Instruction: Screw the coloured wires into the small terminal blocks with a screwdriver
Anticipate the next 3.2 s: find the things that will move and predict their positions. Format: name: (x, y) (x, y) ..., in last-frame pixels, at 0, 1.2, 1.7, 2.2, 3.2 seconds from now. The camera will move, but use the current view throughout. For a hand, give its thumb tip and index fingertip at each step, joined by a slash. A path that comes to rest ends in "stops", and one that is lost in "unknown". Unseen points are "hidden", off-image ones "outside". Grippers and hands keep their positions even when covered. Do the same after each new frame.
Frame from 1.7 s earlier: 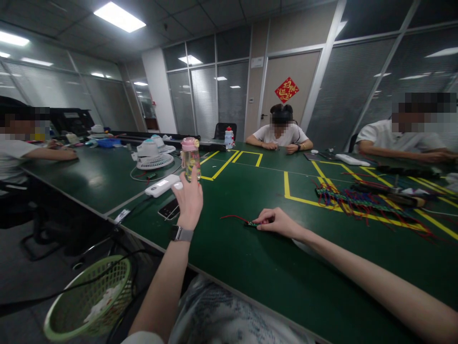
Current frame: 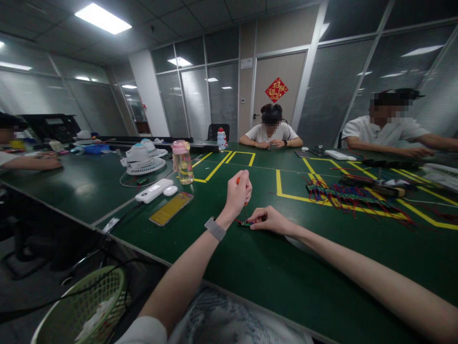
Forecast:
small terminal block with coloured wires: (245, 224) (244, 224) (245, 224) (239, 217) (238, 216)
left hand: (249, 171)/(247, 185) (257, 185)/(261, 182) (257, 185)/(260, 181) (243, 177)/(250, 173) (243, 179)/(246, 175)
right hand: (250, 229)/(246, 223) (252, 227)/(247, 225) (250, 226)/(247, 224) (245, 219)/(241, 218) (244, 218)/(240, 216)

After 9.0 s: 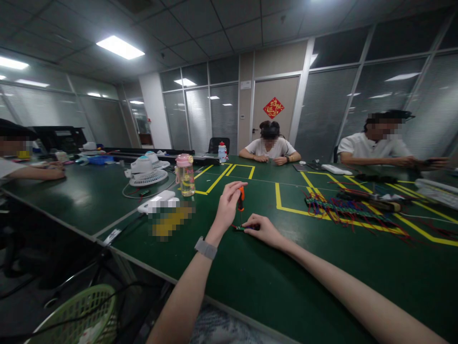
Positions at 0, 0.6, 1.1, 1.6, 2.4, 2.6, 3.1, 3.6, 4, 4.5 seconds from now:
bunch of wired terminal blocks: (347, 212) (347, 212) (347, 212) (347, 212) (347, 212) (343, 209) (337, 208) (326, 205) (316, 204) (311, 204)
left hand: (242, 190)/(247, 186) (252, 187)/(257, 189) (240, 185)/(240, 183) stops
right hand: (245, 231)/(241, 228) (241, 229)/(240, 228) (240, 228)/(237, 226) (240, 226)/(237, 224) (380, 216)/(386, 211) (375, 216)/(377, 215) (368, 216)/(369, 214) (355, 214)/(356, 211) (343, 211)/(343, 208) unknown

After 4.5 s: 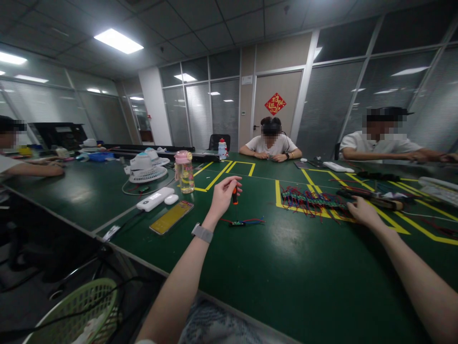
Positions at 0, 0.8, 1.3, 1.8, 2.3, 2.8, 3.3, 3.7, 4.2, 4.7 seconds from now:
left hand: (237, 180)/(241, 179) (238, 181)/(243, 180) (243, 184)/(244, 181) (245, 185)/(248, 182) (243, 185)/(244, 181) (238, 182)/(243, 179) (238, 182)/(244, 176) (237, 181)/(243, 177) (237, 181)/(241, 175) (240, 183)/(242, 179)

